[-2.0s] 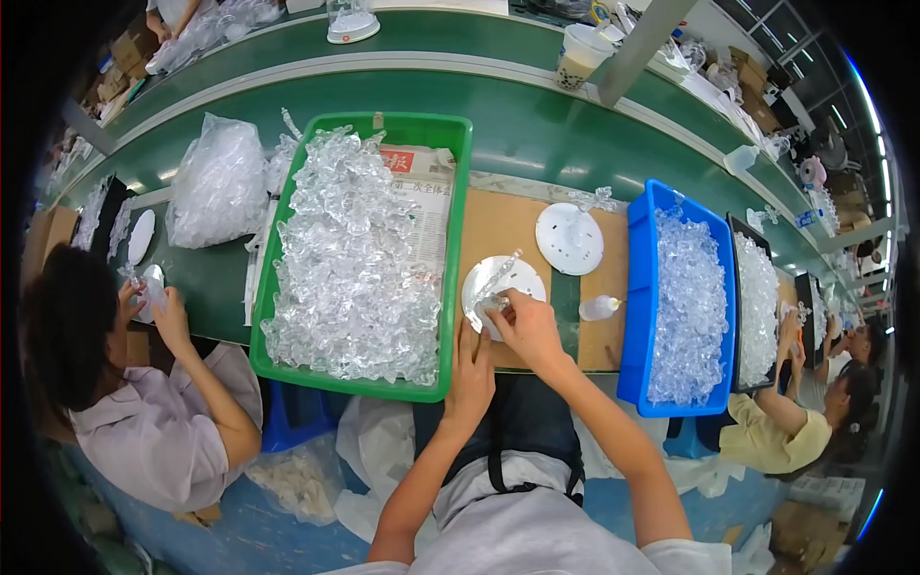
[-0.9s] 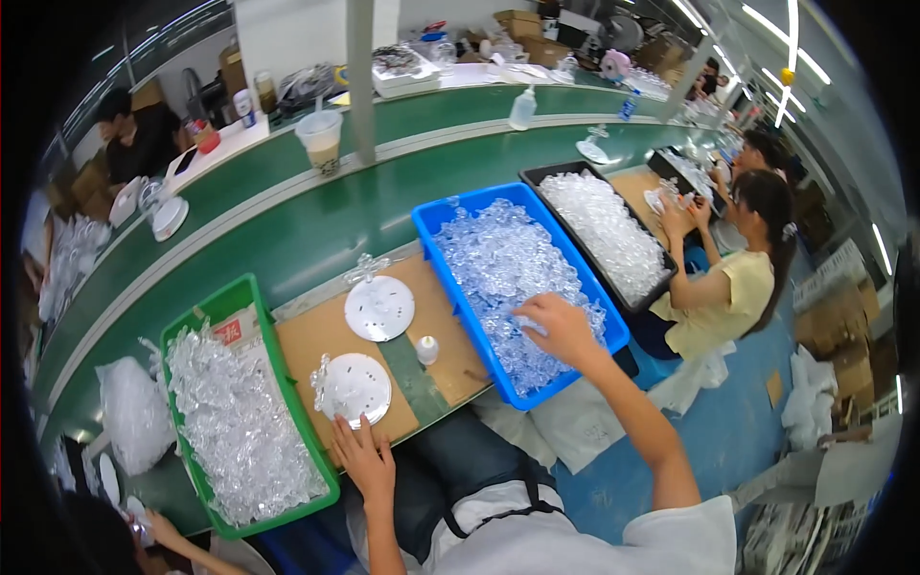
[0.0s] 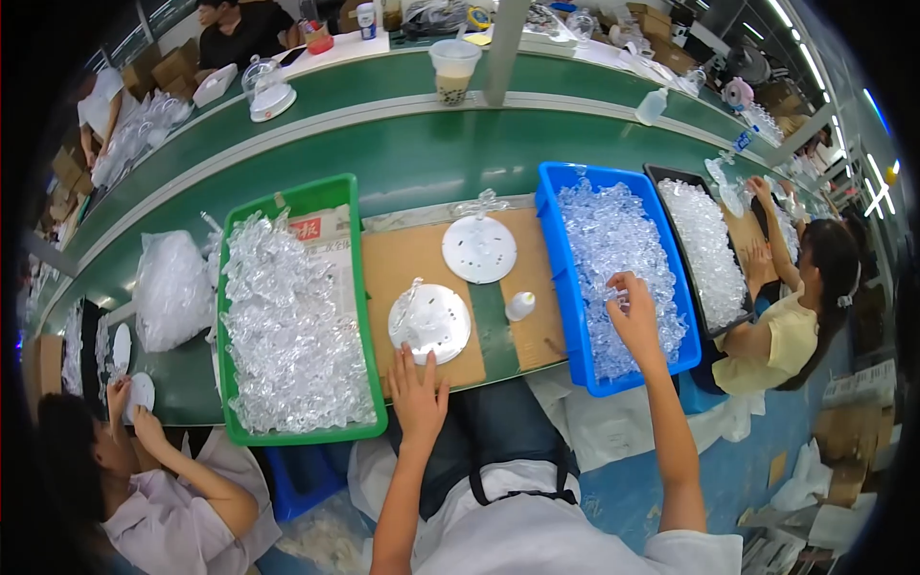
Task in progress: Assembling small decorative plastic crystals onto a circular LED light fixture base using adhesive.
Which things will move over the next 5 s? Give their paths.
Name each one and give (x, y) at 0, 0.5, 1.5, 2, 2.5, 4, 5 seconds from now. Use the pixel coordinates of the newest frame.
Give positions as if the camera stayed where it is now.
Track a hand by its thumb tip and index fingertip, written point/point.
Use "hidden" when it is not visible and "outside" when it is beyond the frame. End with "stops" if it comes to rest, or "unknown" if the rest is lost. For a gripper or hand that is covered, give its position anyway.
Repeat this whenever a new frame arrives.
white round base with clear cross: (430, 323) (430, 323) (428, 323) (433, 321) (441, 318) (466, 310) (475, 300)
small glue squeeze bottle: (520, 305) (520, 305) (520, 305) (504, 342) (470, 385) (480, 385) (491, 359)
clear plastic crystal figurine: (411, 332) (411, 332) (411, 332) (410, 332) (413, 330) (431, 327) hidden
bluish clear crystal figurine: (618, 298) (482, 340) (448, 327) (476, 323) (476, 323) (476, 323) hidden
left hand: (444, 382)/(430, 352) (444, 382)/(431, 355) (433, 362)/(428, 343) (427, 365)/(422, 345) (425, 364)/(423, 343) (424, 354)/(421, 338) (429, 338)/(420, 321)
right hand: (612, 302)/(611, 285) (516, 340)/(519, 325) (456, 343)/(473, 326) (494, 356)/(512, 331) (462, 400)/(472, 381) (470, 397)/(484, 379) (479, 375)/(494, 354)

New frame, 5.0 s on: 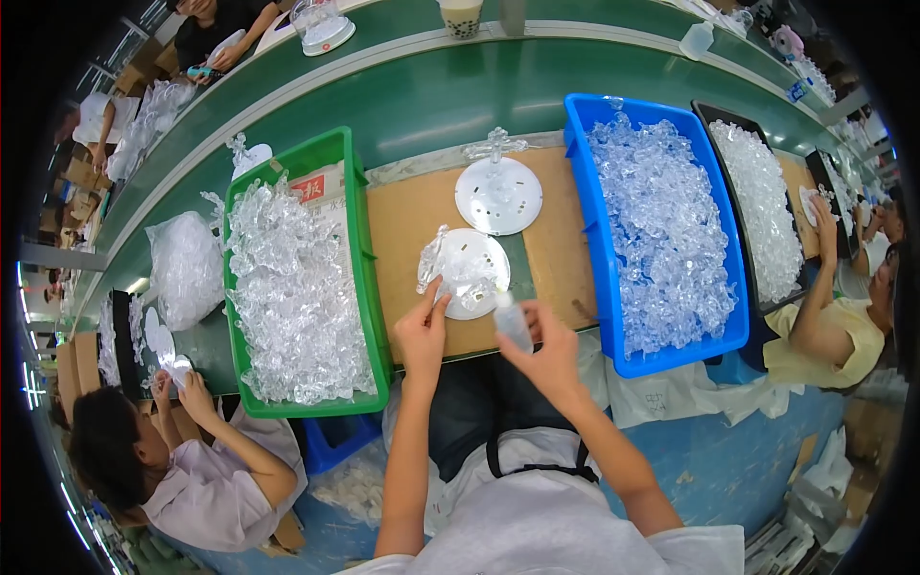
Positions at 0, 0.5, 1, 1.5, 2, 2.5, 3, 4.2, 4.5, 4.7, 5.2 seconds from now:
white round base with clear cross: (467, 273) (461, 279) (384, 280) (498, 85) (620, 80) stops
white round base with clear cross: (499, 196) (499, 196) (499, 196) (499, 196) (435, 235) (424, 248) (424, 248) (420, 248) (448, 286) stops
white round base with clear cross: (252, 161) (252, 161) (252, 161) (252, 161) (252, 161) (356, 111) (488, 190) (505, 191) stops
small glue squeeze bottle: (512, 322) (540, 261) (532, 267) stops
clear plastic crystal figurine: hidden hidden hidden hidden hidden hidden hidden (508, 300) (486, 299) (447, 300) (430, 304)
left hand: (446, 296)/(436, 277) (446, 299)/(437, 278) (428, 324)/(420, 308) (442, 323)/(431, 304) (446, 326)/(425, 303) (472, 316)/(451, 290) (391, 352)/(392, 335) (442, 300)/(431, 275) (465, 344)/(454, 317) (453, 351)/(447, 324) (457, 351)/(449, 329)
right hand: (498, 339)/(517, 315) (531, 287)/(558, 257) (448, 227)/(433, 223) (506, 41)/(505, 25) (457, 207)/(443, 193) (387, 78)/(393, 60) (523, 150)/(500, 131) (508, 308)/(496, 292) (478, 305)/(480, 293) (440, 308)/(455, 297) (428, 313)/(441, 301)

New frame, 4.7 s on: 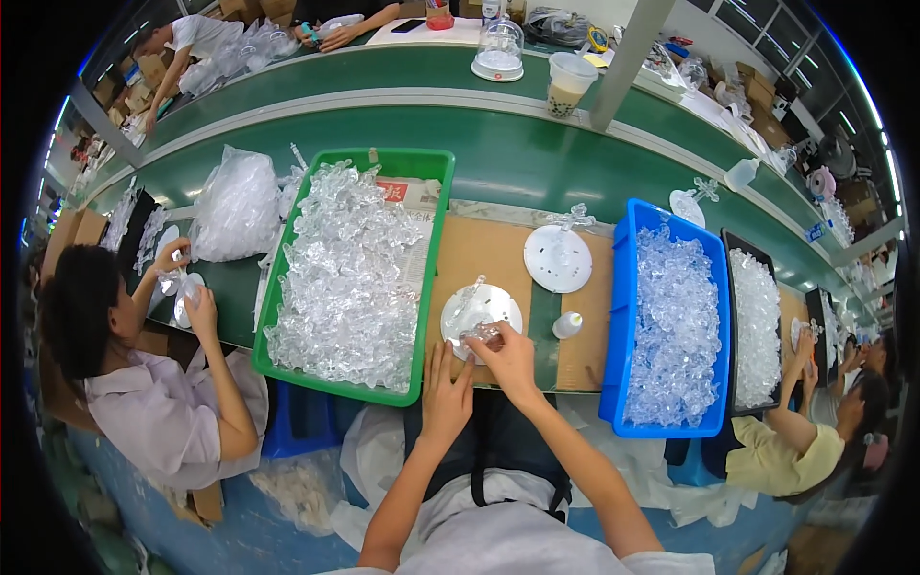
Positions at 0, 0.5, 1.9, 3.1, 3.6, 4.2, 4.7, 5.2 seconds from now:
small glue squeeze bottle: (568, 325) (568, 325) (568, 325) (568, 325) (543, 362) (510, 385) (518, 381) (519, 379)
clear plastic crystal figurine: (479, 333) (461, 333) stops
bluish clear crystal figurine: hidden hidden (549, 352) (510, 335) (546, 324) stops
left hand: (468, 380)/(470, 355) (470, 382)/(470, 360) (471, 375)/(471, 348) (476, 362)/(476, 339) (467, 359)/(468, 339) (466, 359)/(468, 339) (468, 359)/(469, 339) (473, 357)/(471, 338)
right hand: (473, 338)/(486, 333) (459, 339)/(474, 333) (535, 357)/(538, 342) (504, 347)/(508, 338) (532, 369)/(551, 348) (502, 395)/(509, 375) (510, 391)/(518, 374) (510, 387)/(521, 372)

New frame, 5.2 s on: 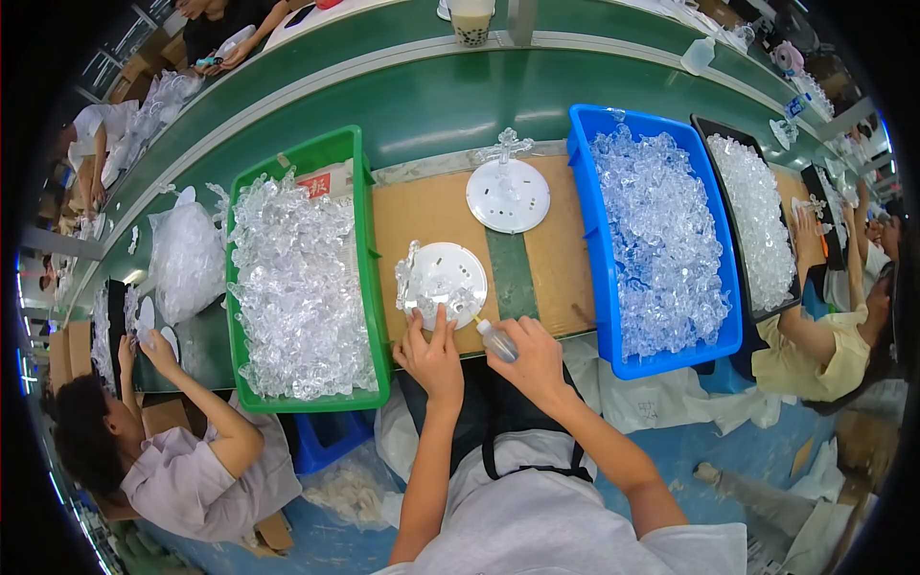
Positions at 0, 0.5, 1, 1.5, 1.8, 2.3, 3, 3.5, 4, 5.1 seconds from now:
white round base with clear cross: (444, 286) (450, 279) (454, 279) (455, 278) (454, 279) (453, 282) (378, 239) (618, 60) stops
white round base with clear cross: (507, 194) (507, 194) (507, 194) (507, 194) (507, 194) (507, 194) (507, 194) (507, 194) (444, 229) (435, 229)
small glue squeeze bottle: (497, 341) (506, 334) (481, 342) (477, 340) (491, 337) (547, 263) stops
left hand: (450, 326)/(441, 308) (455, 322)/(448, 304) (445, 304)/(433, 284) (442, 303)/(430, 281) (440, 307)/(430, 288) (444, 303)/(432, 283) (437, 342)/(428, 340) (466, 357)/(460, 343) (352, 238)/(346, 223) (459, 297)/(458, 276)
right hand: (494, 349)/(500, 330) (500, 342)/(508, 322) (477, 351)/(484, 330) (471, 349)/(478, 327) (487, 346)/(497, 319) (534, 274)/(562, 250) (436, 179)/(424, 174) (531, 54)/(534, 42) (477, 193)/(464, 172) (487, 302)/(487, 279)

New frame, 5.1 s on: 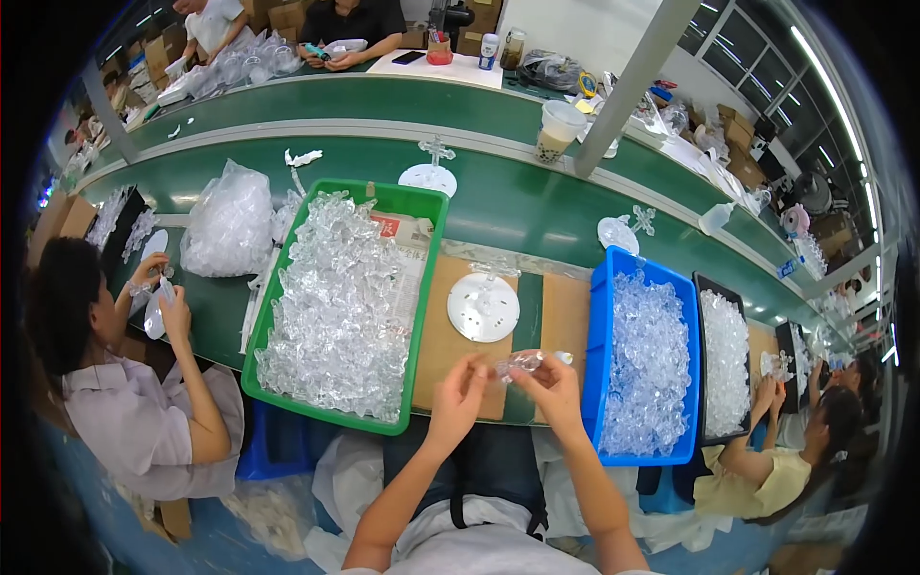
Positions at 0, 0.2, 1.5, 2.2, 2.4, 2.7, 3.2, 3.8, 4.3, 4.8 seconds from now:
white round base with clear cross: (483, 306) (479, 306) (488, 345) stops
white round base with clear cross: (427, 181) (427, 181) (427, 181) (532, 217) (511, 264) stops
clear plastic crystal figurine: (517, 365) (524, 359) (477, 364) (473, 356) stops
bluish clear crystal figurine: hidden hidden hidden hidden hidden hidden (648, 348) (499, 374) (494, 372) (493, 369)
left hand: (484, 366)/(487, 350) (463, 337)/(462, 316) (480, 400)/(479, 372) (481, 404)/(479, 381) (478, 401)/(476, 378) (473, 400)/(471, 377) stops
right hand: (510, 375)/(514, 358) (516, 362)/(521, 351) (481, 364)/(495, 350) (557, 192)/(562, 191) (548, 238)/(550, 232) (612, 306)/(614, 281) (623, 368)/(642, 333) (486, 376)/(509, 365) (495, 367)/(507, 366) (490, 366)/(503, 366)

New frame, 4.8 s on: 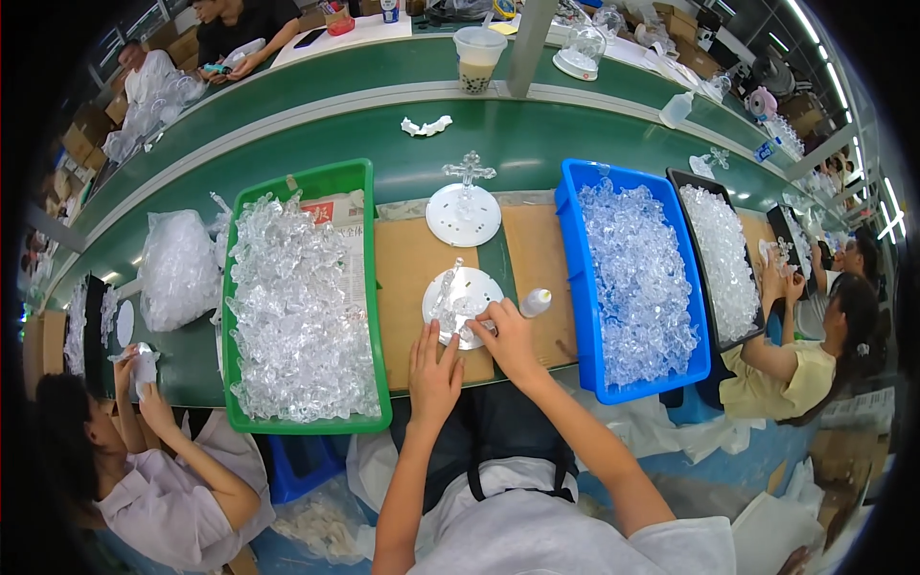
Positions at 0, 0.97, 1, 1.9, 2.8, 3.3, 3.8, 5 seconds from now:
small glue squeeze bottle: (535, 302) (535, 302) (535, 302) (535, 302) (506, 373) (503, 369) (511, 365) (482, 376)
left hand: (459, 361)/(455, 338) (461, 358)/(455, 336) (462, 358)/(456, 336) (464, 347)/(461, 325) (458, 348)/(457, 327) (457, 347)/(456, 326) (457, 347)/(456, 326) (443, 329)/(435, 309)
right hand: (470, 325)/(485, 320) (476, 330)/(481, 323) (477, 331)/(482, 324) (492, 341)/(487, 329) (497, 390)/(505, 362) (492, 384)/(497, 358) (499, 376)/(507, 354) (471, 385)/(484, 364)

